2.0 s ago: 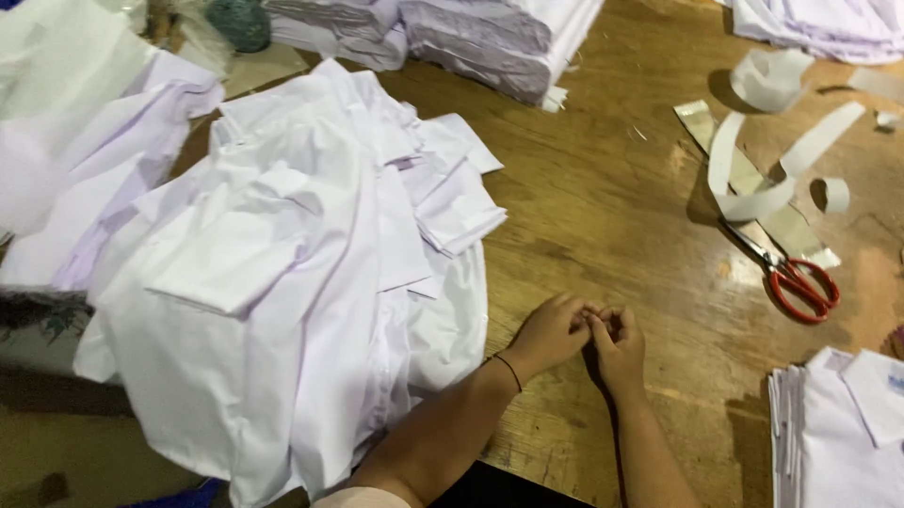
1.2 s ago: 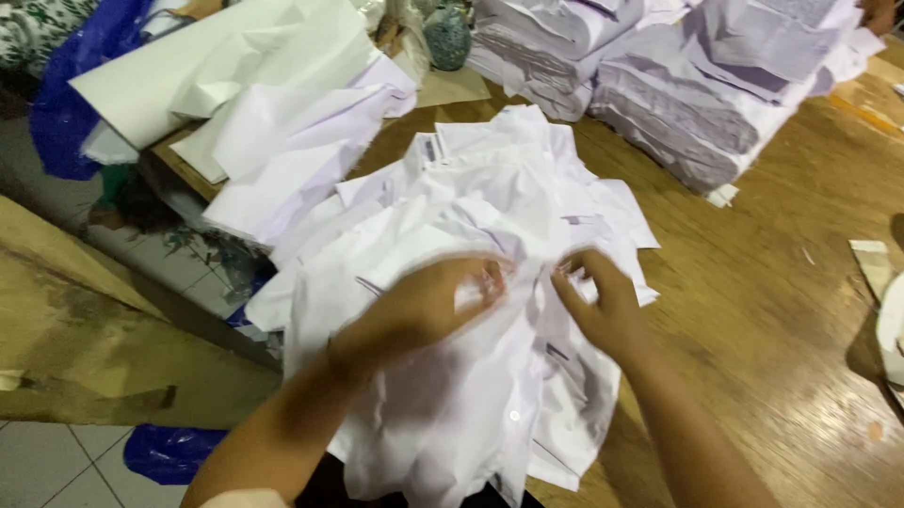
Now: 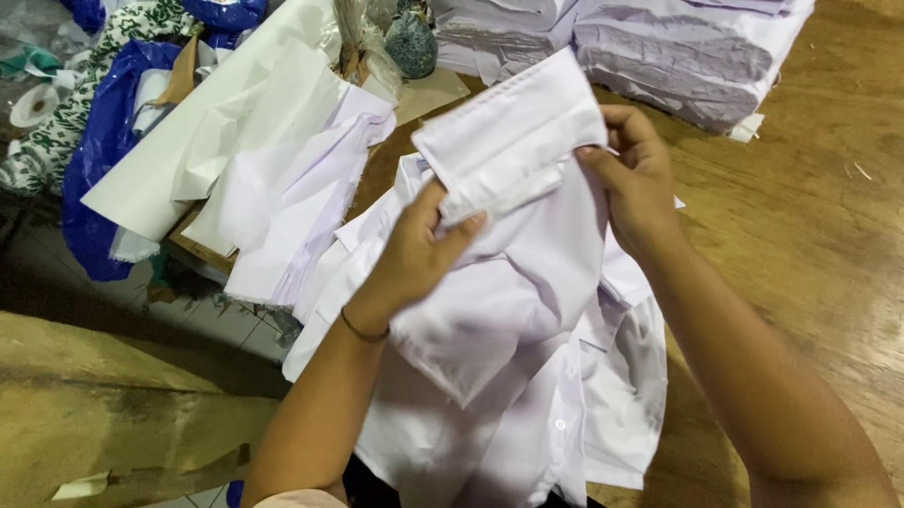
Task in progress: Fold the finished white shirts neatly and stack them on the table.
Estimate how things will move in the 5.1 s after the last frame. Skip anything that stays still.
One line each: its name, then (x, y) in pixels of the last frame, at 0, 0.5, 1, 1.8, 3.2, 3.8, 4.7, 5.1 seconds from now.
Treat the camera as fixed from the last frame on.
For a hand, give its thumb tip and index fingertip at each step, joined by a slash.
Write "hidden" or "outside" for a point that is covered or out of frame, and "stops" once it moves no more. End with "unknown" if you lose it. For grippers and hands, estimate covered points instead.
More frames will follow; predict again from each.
white short-sleeved shirt with crest and flag patch: (487, 303) (792, 437) outside (754, 473) (741, 495) (737, 486) outside outside
left hand: (481, 215)/(479, 176) outside outside (768, 337)/(770, 340) (723, 393)/(714, 408) (683, 406)/(675, 390) outside outside
right hand: (584, 142)/(592, 109) outside outside outside outside outside outside outside

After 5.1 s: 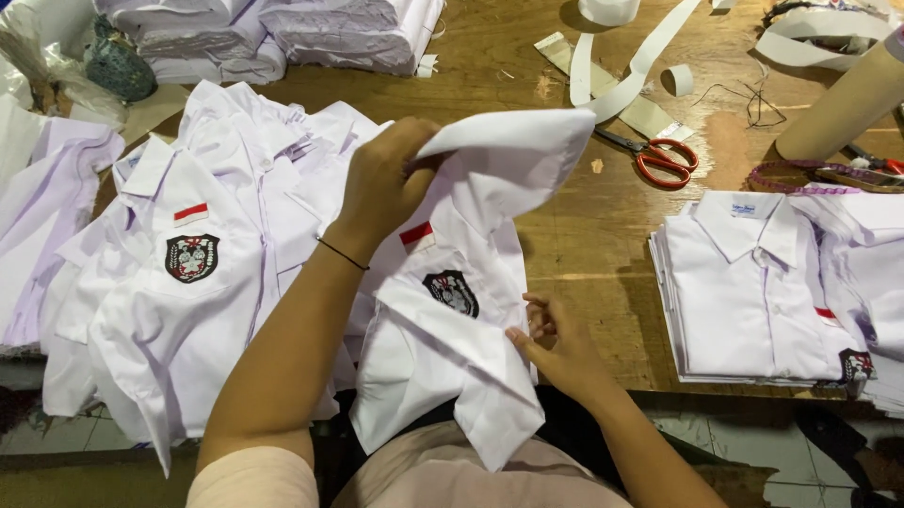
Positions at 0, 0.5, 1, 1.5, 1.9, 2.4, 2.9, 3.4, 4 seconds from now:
white short-sleeved shirt with crest and flag patch: (452, 303) (487, 288) (452, 294) (446, 292) (465, 282) (458, 283) (483, 312) (481, 302) (492, 294)
left hand: (445, 154)/(446, 138) (357, 119)/(343, 138) (313, 174)/(300, 167) (313, 212)/(287, 187) (297, 197)/(290, 202) (289, 188)/(281, 198) (288, 270)/(287, 270) (301, 220)/(297, 189) (356, 321)/(351, 255)
right hand: (512, 336)/(527, 301) (597, 250)/(603, 249) (608, 284)/(607, 274) (589, 303)/(593, 265) (627, 271)/(648, 233) (645, 265)/(646, 236) (732, 284)/(740, 281) (717, 219)/(720, 215) (636, 238)/(656, 230)

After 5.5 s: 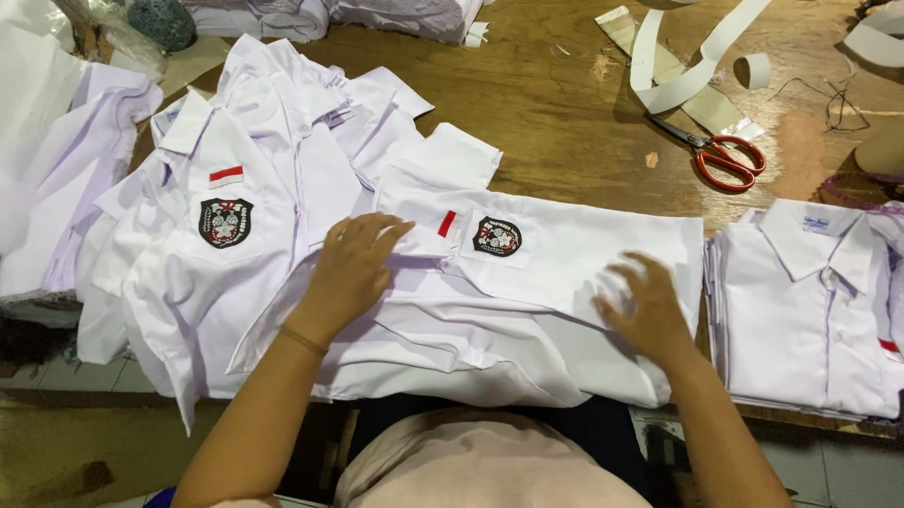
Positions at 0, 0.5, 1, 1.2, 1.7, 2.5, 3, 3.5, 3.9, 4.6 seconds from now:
white short-sleeved shirt with crest and flag patch: (487, 294) (491, 296) (496, 299) (495, 303) (497, 307) (497, 308) (497, 305) (507, 304) (499, 303) (500, 311)
left hand: (388, 265)/(409, 227) (340, 288)/(358, 287) (484, 324)/(496, 296) (527, 293)/(528, 271) (540, 280)/(535, 251) (529, 290)/(531, 254) (519, 291)/(519, 255) (518, 288)/(519, 254) (518, 287)/(519, 254) (552, 254)/(557, 225)
right hand: (598, 301)/(610, 267) (654, 314)/(649, 302) (622, 366)/(655, 372) (627, 365)/(640, 377) (628, 366)/(635, 375) (644, 350)/(656, 340) (612, 313)/(639, 282) (564, 326)/(577, 287) (653, 346)/(700, 319) (553, 257)/(561, 225)

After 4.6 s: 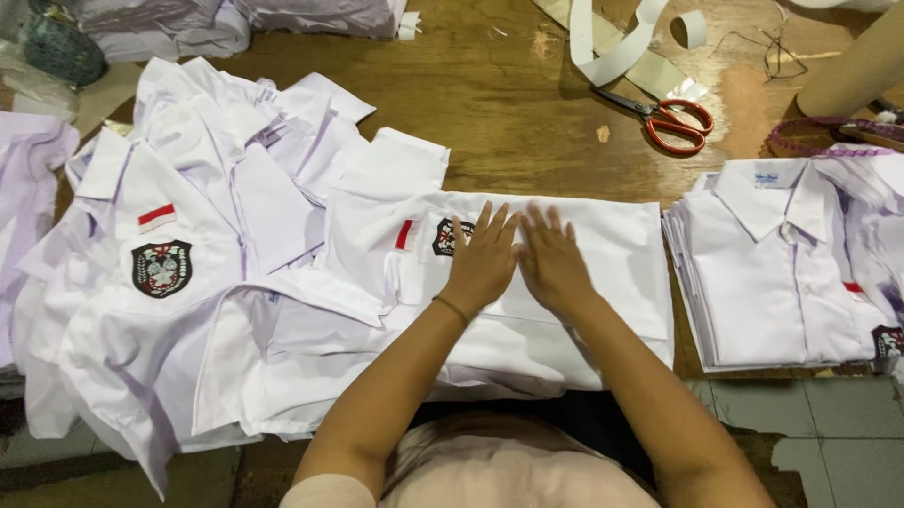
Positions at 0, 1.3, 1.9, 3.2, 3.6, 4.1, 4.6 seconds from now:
left hand: (516, 248)/(517, 218) (375, 173)/(344, 158) (372, 163)/(357, 124) (342, 300)/(322, 268) (488, 253)/(480, 221) (430, 247)/(407, 219) (493, 240)/(487, 205)
right hand: (518, 250)/(522, 217) (596, 252)/(612, 228) (619, 212)/(620, 201) (577, 240)/(583, 211) (496, 238)/(501, 207) (588, 230)/(605, 199) (494, 240)/(500, 208)

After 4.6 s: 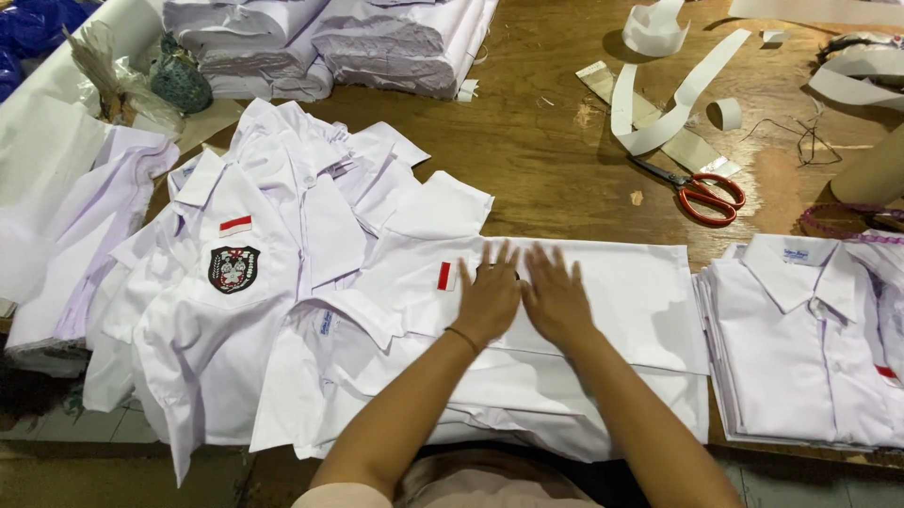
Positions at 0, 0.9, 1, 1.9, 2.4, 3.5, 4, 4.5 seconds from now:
left hand: (519, 282)/(517, 249) (468, 277)/(456, 245) (506, 284)/(498, 252) (455, 278)/(440, 250) (499, 282)/(485, 257) (463, 276)/(456, 250) (484, 278)/(469, 251) (494, 282)/(481, 256)
right hand: (520, 282)/(529, 254) (561, 280)/(581, 248) (519, 288)/(529, 259) (594, 284)/(619, 254) (554, 280)/(564, 255) (592, 284)/(602, 258) (545, 287)/(565, 256) (556, 285)/(568, 256)

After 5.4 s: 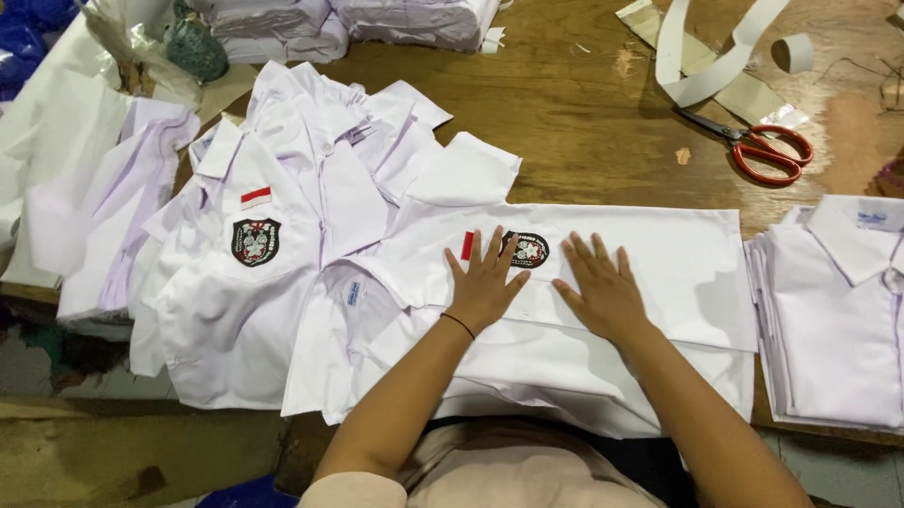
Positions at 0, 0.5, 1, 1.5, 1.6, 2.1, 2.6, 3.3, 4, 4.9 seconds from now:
left hand: (529, 271)/(515, 239) (470, 260)/(454, 228) (540, 250)/(533, 219) (477, 237)/(461, 212) (474, 235)/(458, 211) (517, 260)/(506, 230) (476, 257)/(462, 229) stops
right hand: (552, 282)/(564, 245) (666, 261)/(688, 231) (546, 247)/(554, 220) (674, 241)/(695, 215) (672, 238)/(698, 213) (551, 268)/(558, 238) (664, 266)/(685, 238) (561, 250)/(577, 219) (595, 249)/(623, 216) (658, 267)/(688, 238)

